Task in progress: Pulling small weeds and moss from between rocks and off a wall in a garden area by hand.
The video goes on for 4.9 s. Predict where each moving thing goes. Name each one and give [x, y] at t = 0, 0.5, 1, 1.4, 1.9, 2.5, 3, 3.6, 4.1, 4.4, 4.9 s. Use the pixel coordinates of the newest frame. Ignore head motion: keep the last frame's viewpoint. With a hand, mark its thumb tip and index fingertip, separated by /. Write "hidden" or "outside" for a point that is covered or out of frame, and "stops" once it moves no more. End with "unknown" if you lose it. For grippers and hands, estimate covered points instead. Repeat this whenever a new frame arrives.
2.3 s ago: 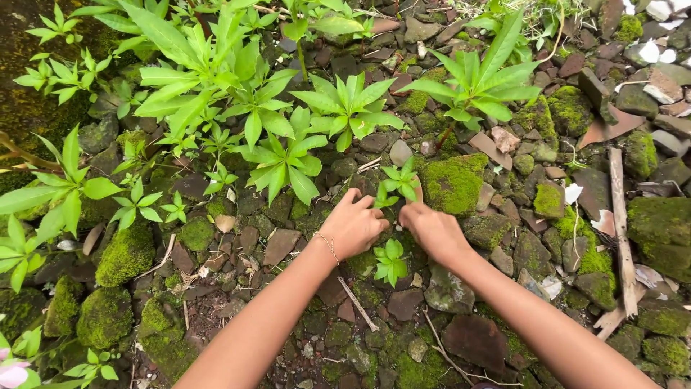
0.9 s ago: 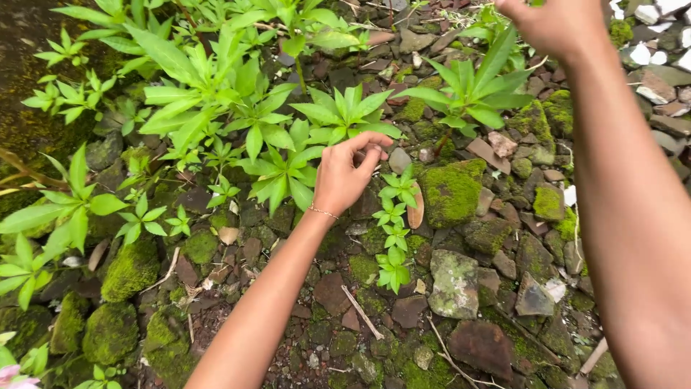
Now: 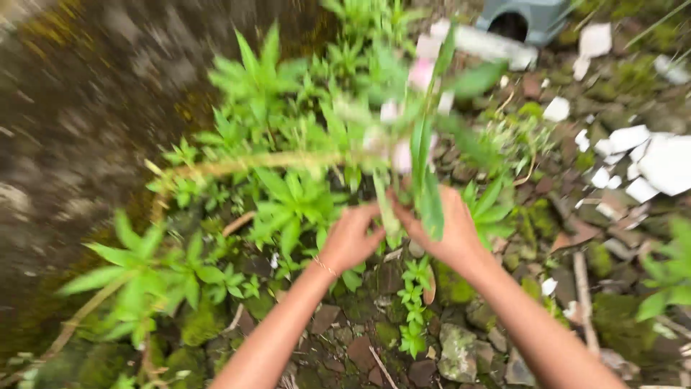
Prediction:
left hand: [390, 232]/[398, 221] [400, 230]/[405, 204] unknown
right hand: [389, 211]/[390, 198] [582, 277]/[554, 252] unknown

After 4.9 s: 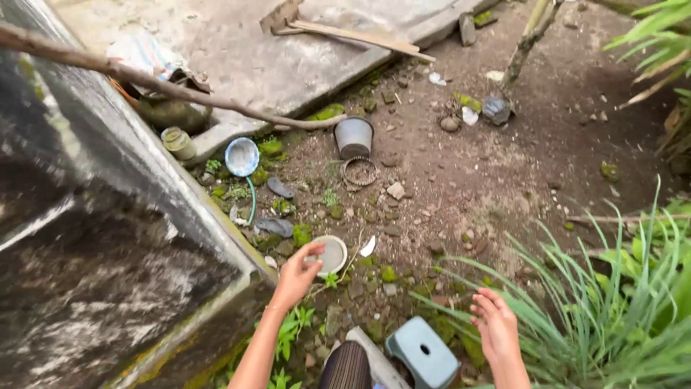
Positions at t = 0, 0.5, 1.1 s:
left hand: [319, 261]/[325, 244] [357, 186]/[363, 177] [371, 126]/[375, 118]
right hand: [479, 297]/[478, 290] [479, 225]/[478, 222] [417, 129]/[417, 127]

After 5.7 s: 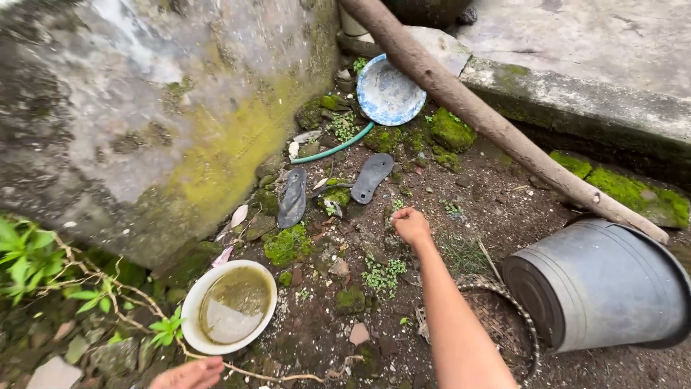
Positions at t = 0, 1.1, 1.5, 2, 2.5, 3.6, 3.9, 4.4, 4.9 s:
small-leaved weed sprig: [377, 281] [377, 281] [377, 281] [377, 281] [377, 281] [376, 282] [374, 285] [373, 283] [334, 279]
left hand: [205, 366]/[220, 361] [353, 280]/[354, 277] [343, 268]/[347, 270] [348, 267]/[357, 265] [354, 267]/[358, 270] [363, 283]/[365, 286] [365, 283]/[366, 286] [363, 288]/[365, 284] [329, 277]/[334, 277]
right hand: [394, 225]/[391, 219] [406, 283]/[409, 284] [385, 287]/[399, 286] [388, 276]/[389, 287] [394, 323]/[413, 312] [382, 291]/[385, 294] [381, 296]/[381, 295] [387, 316]/[386, 308] [382, 311]/[381, 303]

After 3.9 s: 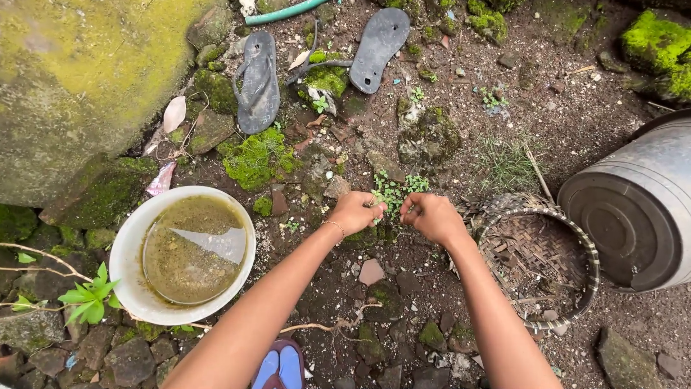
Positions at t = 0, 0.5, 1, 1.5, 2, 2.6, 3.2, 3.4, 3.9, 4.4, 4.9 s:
small-leaved weed sprig: [383, 202] [384, 200] [337, 200] [332, 209] [286, 193] [232, 192] [227, 191] [226, 190] [224, 189] [243, 181] [178, 192]
clump of green moss: [276, 163] [276, 163] [276, 163] [276, 163] [276, 163] [276, 163] [266, 158] [274, 159] [321, 154] [289, 148] [254, 161]
left hand: [384, 207]/[383, 209] [383, 215]/[383, 209] [341, 208]/[344, 204] [333, 219]/[337, 213] [276, 196]/[284, 195] [221, 193]/[233, 189] [215, 193]/[227, 189] [214, 192]/[226, 187] [210, 192]/[222, 188] [227, 176]/[239, 171] [276, 170]/[281, 156]
right hand: [405, 222]/[403, 220] [403, 239]/[402, 229] [399, 235]/[398, 227] [351, 222]/[353, 215] [289, 198]/[301, 185] [260, 153]/[268, 123] [268, 143]/[261, 154] [281, 143]/[272, 149] [324, 137]/[317, 141] [284, 127]/[274, 136] [249, 137]/[240, 142]

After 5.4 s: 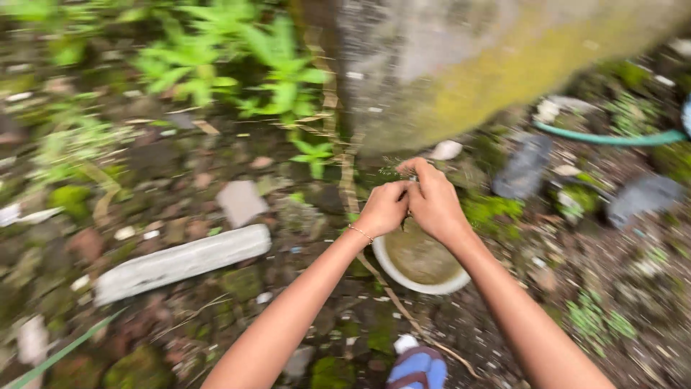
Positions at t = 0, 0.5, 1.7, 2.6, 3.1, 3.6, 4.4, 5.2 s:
long dry branching stem: [348, 178] [348, 178] [348, 178] [320, 206] [317, 179] stops
left hand: [411, 193]/[416, 202] [243, 238]/[245, 244] [383, 290]/[378, 270] [338, 232]/[337, 235] [334, 202]/[335, 205] [371, 197]/[375, 196] [325, 176]/[308, 171] outside/[688, 311]
right hand: [414, 184]/[399, 168] [259, 228]/[259, 216] [381, 270]/[373, 253] [393, 254]/[387, 244] [382, 243]/[381, 231] [387, 205]/[386, 200] [392, 195]/[399, 169] outside

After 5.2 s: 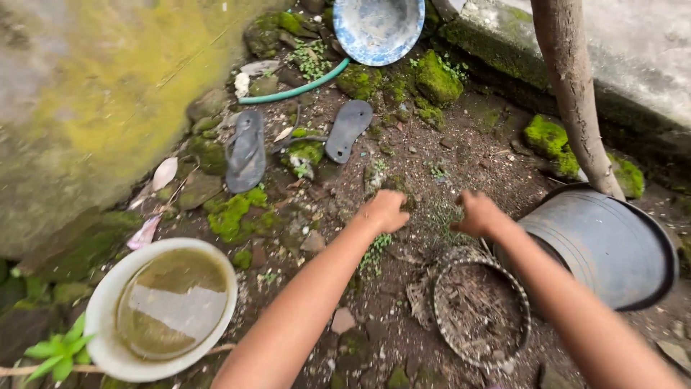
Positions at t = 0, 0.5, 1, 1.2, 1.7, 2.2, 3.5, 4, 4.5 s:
tuft of fine grass: [446, 220] [446, 220] [440, 227] [441, 228] [453, 205] [429, 161] [303, 233] [303, 242] [328, 234]
left hand: [411, 220]/[405, 207] [405, 234]/[408, 227] [398, 233]/[401, 228] [398, 234]/[402, 228] [404, 223]/[407, 217] [419, 196]/[428, 155] [300, 237]/[298, 235] [311, 228]/[305, 226] [339, 223]/[335, 224]
right hand: [444, 229]/[456, 205] [451, 235]/[449, 218] [446, 229]/[446, 243] [453, 243]/[448, 246] [463, 205]/[465, 208] [422, 177]/[427, 181] [378, 266]/[380, 272] [373, 235]/[378, 245] [336, 233]/[348, 233]

